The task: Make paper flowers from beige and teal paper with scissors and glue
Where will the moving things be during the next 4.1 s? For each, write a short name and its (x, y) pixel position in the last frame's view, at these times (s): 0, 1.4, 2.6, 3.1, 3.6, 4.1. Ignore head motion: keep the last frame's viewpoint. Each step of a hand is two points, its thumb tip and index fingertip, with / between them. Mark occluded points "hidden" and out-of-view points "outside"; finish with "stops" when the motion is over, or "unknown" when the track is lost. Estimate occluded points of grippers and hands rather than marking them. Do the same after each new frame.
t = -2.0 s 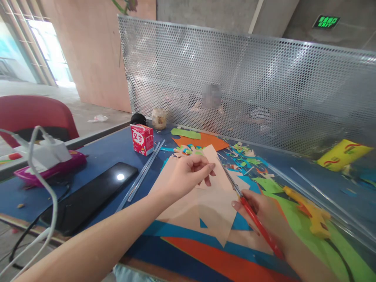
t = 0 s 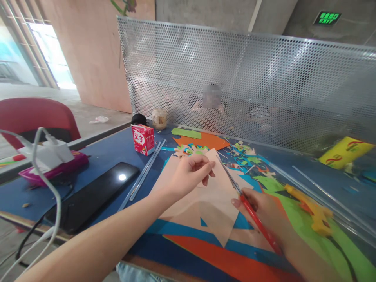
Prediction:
small beige paper piece: (214, 165) (217, 169) (215, 167) (210, 160) (210, 160) (212, 157)
left hand: (215, 162)/(213, 175) (217, 165)/(216, 180) (215, 162)/(212, 177) (209, 156)/(206, 164) (209, 154)/(205, 158) (215, 161)/(206, 154)

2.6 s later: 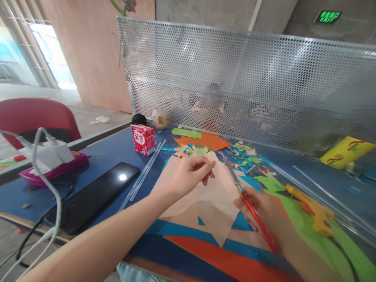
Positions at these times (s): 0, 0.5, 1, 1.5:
small beige paper piece: (216, 167) (211, 160) (210, 160) (213, 157)
left hand: (215, 162)/(213, 177) (209, 156)/(206, 165) (210, 154)/(206, 158) (216, 161)/(206, 154)

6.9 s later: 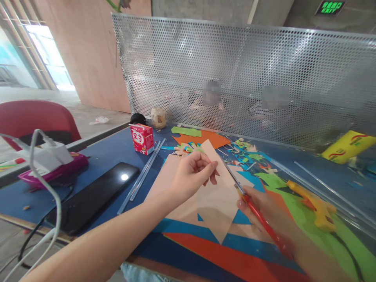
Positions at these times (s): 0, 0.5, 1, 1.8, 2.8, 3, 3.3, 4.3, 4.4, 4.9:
red-handled scissors: hidden hidden (249, 202) (295, 174) (269, 193) stops
small beige paper piece: (216, 161) (215, 161) (216, 160) (207, 152) (212, 165) (213, 167) hidden hidden hidden hidden
left hand: (220, 160)/(212, 168) (221, 160)/(212, 168) (220, 160)/(212, 168) (210, 165)/(208, 168) unknown

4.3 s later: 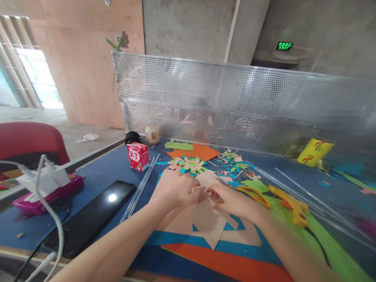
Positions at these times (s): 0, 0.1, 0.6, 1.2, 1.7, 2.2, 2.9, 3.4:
large irregular beige paper sheet: (210, 208) (210, 208) (211, 206) (211, 199) (188, 182) (176, 185) (156, 205) (156, 205)
beige paper rectangle: hidden hidden hidden (200, 215) (200, 215) (200, 215) (200, 215) (194, 171)
left hand: (199, 191)/(197, 193) (198, 193)/(196, 192) (190, 182)/(196, 174) (193, 187)/(191, 176) (174, 168)/(176, 159) (166, 174)/(170, 167) (201, 200)/(195, 188) (193, 178)/(192, 178)
right hand: (215, 207)/(206, 196) (212, 210)/(206, 193) (212, 205)/(202, 195) (219, 194)/(212, 184) (223, 186)/(218, 183) (211, 196)/(208, 185) (211, 191)/(205, 184) (251, 197)/(249, 200)

